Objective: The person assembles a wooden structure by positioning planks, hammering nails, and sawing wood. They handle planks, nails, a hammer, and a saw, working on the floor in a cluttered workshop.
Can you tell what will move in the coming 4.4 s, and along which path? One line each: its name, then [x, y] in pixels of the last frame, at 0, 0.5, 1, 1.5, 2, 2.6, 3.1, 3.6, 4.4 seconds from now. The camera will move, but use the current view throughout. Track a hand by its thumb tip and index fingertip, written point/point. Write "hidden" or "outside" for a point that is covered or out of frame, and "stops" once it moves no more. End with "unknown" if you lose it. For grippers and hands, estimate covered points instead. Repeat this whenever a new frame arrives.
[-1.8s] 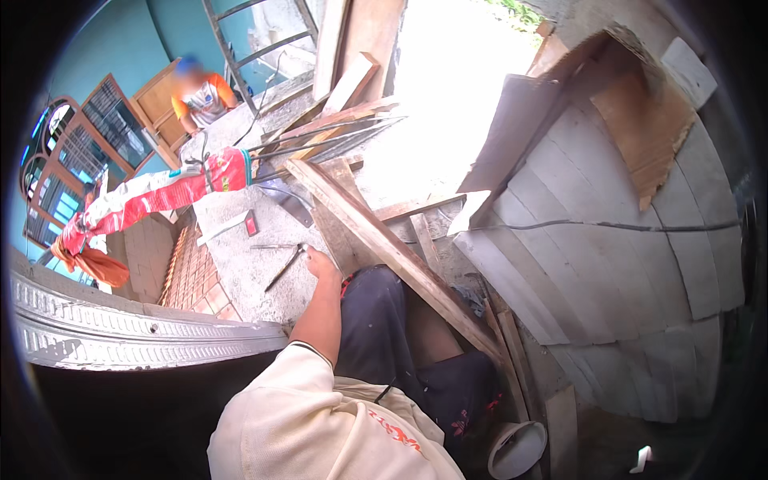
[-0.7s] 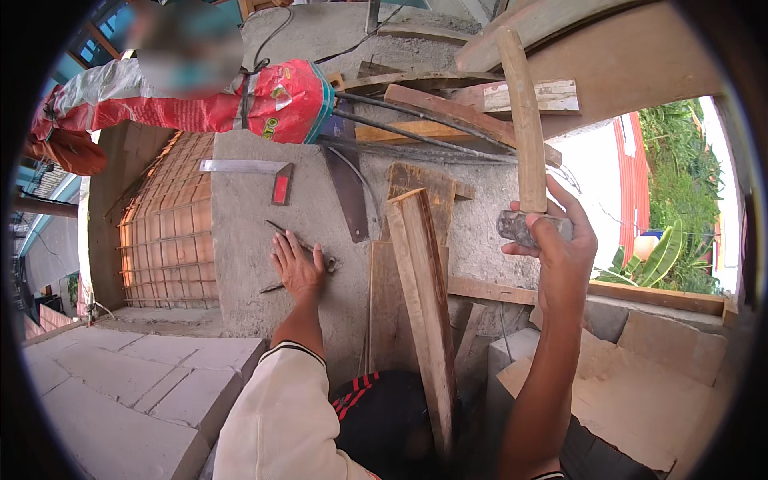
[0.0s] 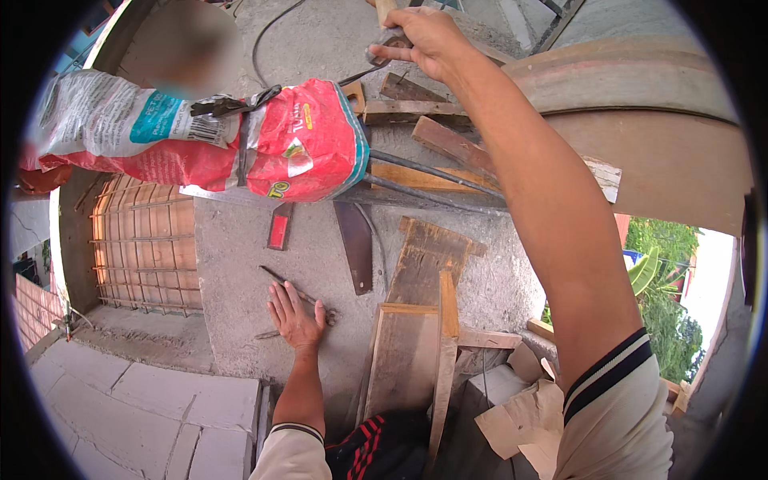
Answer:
wide dark brown plank: [445, 360] [445, 360] [445, 360] [411, 378] [410, 381] [392, 439] [389, 443] [424, 407] [424, 407]
left hand: [317, 301]/[286, 282] [310, 292]/[279, 275] [298, 278]/[274, 262] [428, 386]/[407, 341] [403, 341]/[403, 336] [405, 389]/[405, 383] [391, 408]/[378, 386] [396, 457]/[399, 440] [450, 311]/[447, 288]
right hand: [385, 16]/[384, 18] [506, 280]/[506, 257] outside outside [420, 463]/[409, 456] outside outside outside outside

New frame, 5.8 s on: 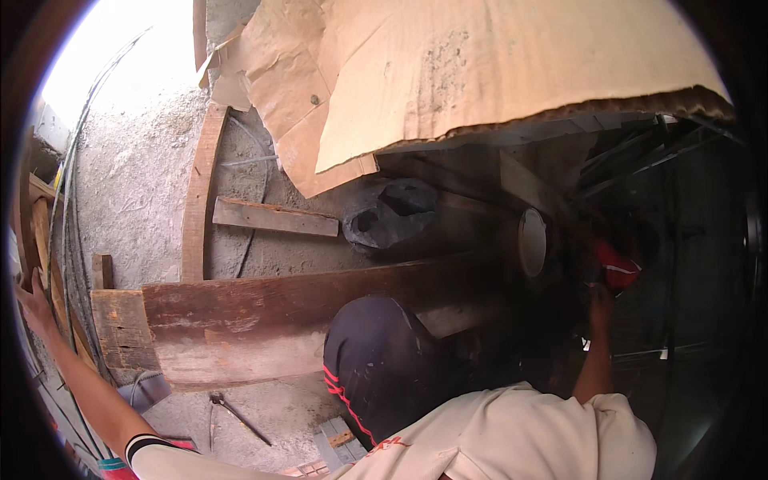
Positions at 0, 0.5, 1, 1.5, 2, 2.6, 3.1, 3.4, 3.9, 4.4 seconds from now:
reddish wooden batten: hidden [121, 173] [310, 311] [305, 314] [337, 278] [181, 167] [159, 209] stops
hand saw: [146, 390] [146, 390] [146, 390] [142, 378] [144, 399] [169, 399] [161, 407] stops
short wood block with protruding nails: hidden hidden hidden hidden hidden [60, 381] [60, 381] [61, 365] [61, 358] hidden
right hand: [594, 288]/[591, 289] [580, 233]/[578, 227] [425, 298]/[411, 265] [413, 287]/[401, 261] [440, 278]/[437, 243] [266, 228]/[266, 190] [185, 380]/[150, 348] [192, 383]/[160, 348] stops

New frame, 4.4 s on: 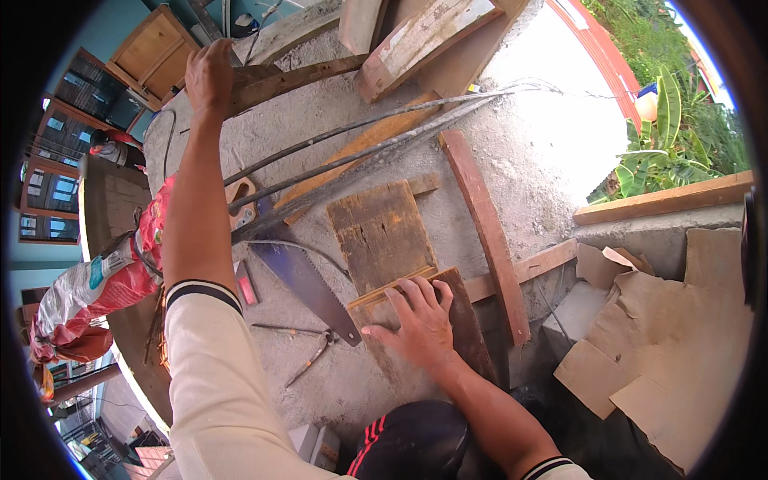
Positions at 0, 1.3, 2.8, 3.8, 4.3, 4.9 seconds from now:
short wood block with protruding nails: [250, 77] [481, 429] [491, 471] outside outside outside
left hand: [226, 48]/[228, 40] [452, 402]/[450, 382] [474, 479]/[503, 476] outside [542, 478]/[541, 466] [526, 475]/[527, 465]
right hand: [369, 331]/[393, 293] [484, 467]/[516, 456] outside/[523, 471] outside outside outside

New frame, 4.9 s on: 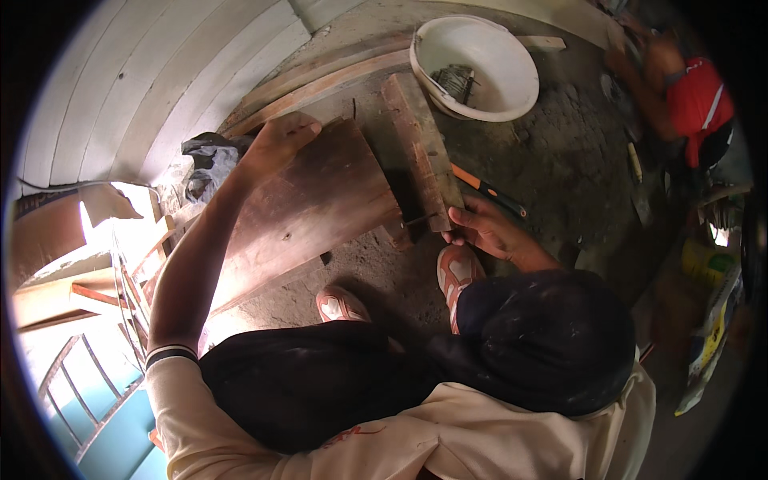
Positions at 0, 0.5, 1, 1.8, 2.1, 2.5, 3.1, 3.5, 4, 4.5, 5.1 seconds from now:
wide dark brown plank: [300, 210] [293, 210] [296, 217] [299, 215] [296, 213] [297, 224] [280, 206] [282, 209] [277, 213] stops
short wood block with protruding nails: [422, 150] [416, 151] [417, 158] [406, 165] [388, 192] [382, 217] [378, 202] [368, 204] [365, 198] [369, 192] [383, 215]
left hand: [318, 129]/[317, 127] [312, 135]/[312, 133] [332, 142]/[330, 131] [392, 180]/[391, 173] [385, 151]/[384, 147] [387, 150]/[388, 148] [309, 119]/[302, 121] [298, 125]/[297, 129] [299, 127]/[298, 127] [306, 124]/[310, 125] [315, 119]/[311, 128]
right hand: [454, 208]/[440, 212] [447, 205]/[437, 212] [446, 211]/[436, 216] [434, 236]/[425, 219] [410, 251]/[398, 222] [395, 259]/[392, 223] [396, 250]/[385, 230] [389, 264]/[378, 231] [393, 265]/[382, 231] [393, 262]/[382, 231] [398, 254]/[386, 230]

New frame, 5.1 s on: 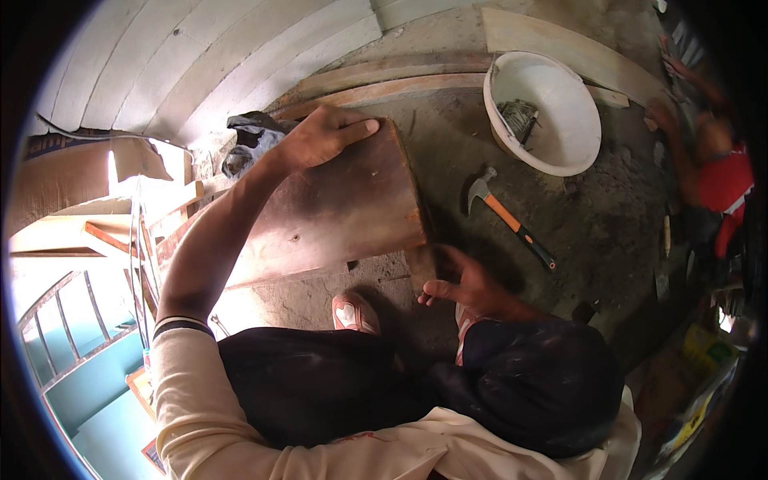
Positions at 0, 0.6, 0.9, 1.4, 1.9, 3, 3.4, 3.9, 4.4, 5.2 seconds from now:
wide dark brown plank: [312, 210] [321, 209] [321, 208] [323, 210] [322, 209] [321, 205] [302, 193] [319, 212] stops
short wood block with protruding nails: [420, 240] [424, 218] [423, 218] [430, 223] [426, 221] [423, 216] [416, 210] stops
left hand: [374, 127]/[367, 134] [373, 123]/[369, 127] [370, 123]/[371, 127] [365, 120]/[351, 138] [363, 120]/[348, 137] [369, 125]/[361, 134] [338, 95]/[345, 82] [363, 126]/[366, 125] stops

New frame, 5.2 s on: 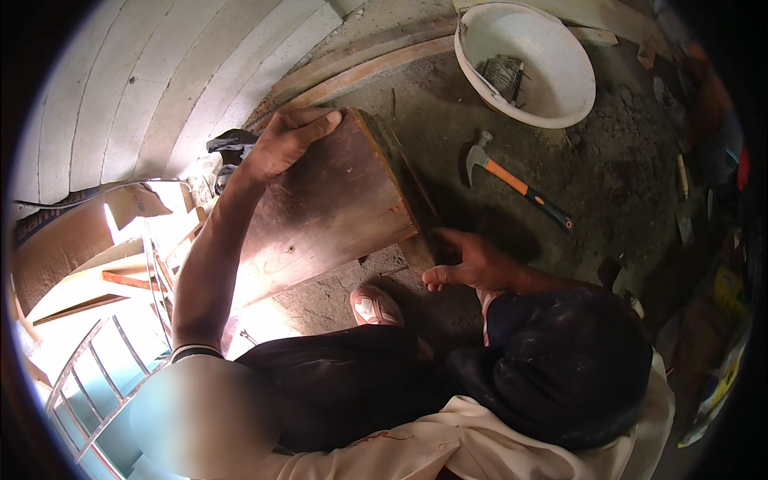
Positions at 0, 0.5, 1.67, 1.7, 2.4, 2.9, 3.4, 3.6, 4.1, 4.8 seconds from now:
wide dark brown plank: [310, 214] [310, 212] [316, 217] [316, 214] [313, 223] [311, 221] [273, 234] [271, 235] [268, 241] [268, 233]
metal nail: hidden hidden hidden hidden hidden hidden hidden hidden [255, 145] [304, 73]
left hand: [339, 118]/[345, 116] [338, 119]/[345, 118] [339, 122]/[338, 130] [339, 123]/[339, 131] [340, 125]/[342, 116] [346, 127]/[344, 121] [361, 117]/[358, 113] [365, 119]/[358, 118] [362, 119]/[359, 115] [304, 92]/[308, 97]
right hand: [427, 276]/[416, 248] [425, 275]/[417, 245] [427, 280]/[418, 250] [426, 279]/[417, 250] [527, 72]/[523, 74] [511, 63]/[514, 58] [238, 153]/[237, 159] [270, 145]/[269, 143] [247, 143]/[250, 137] [295, 68]/[302, 66]

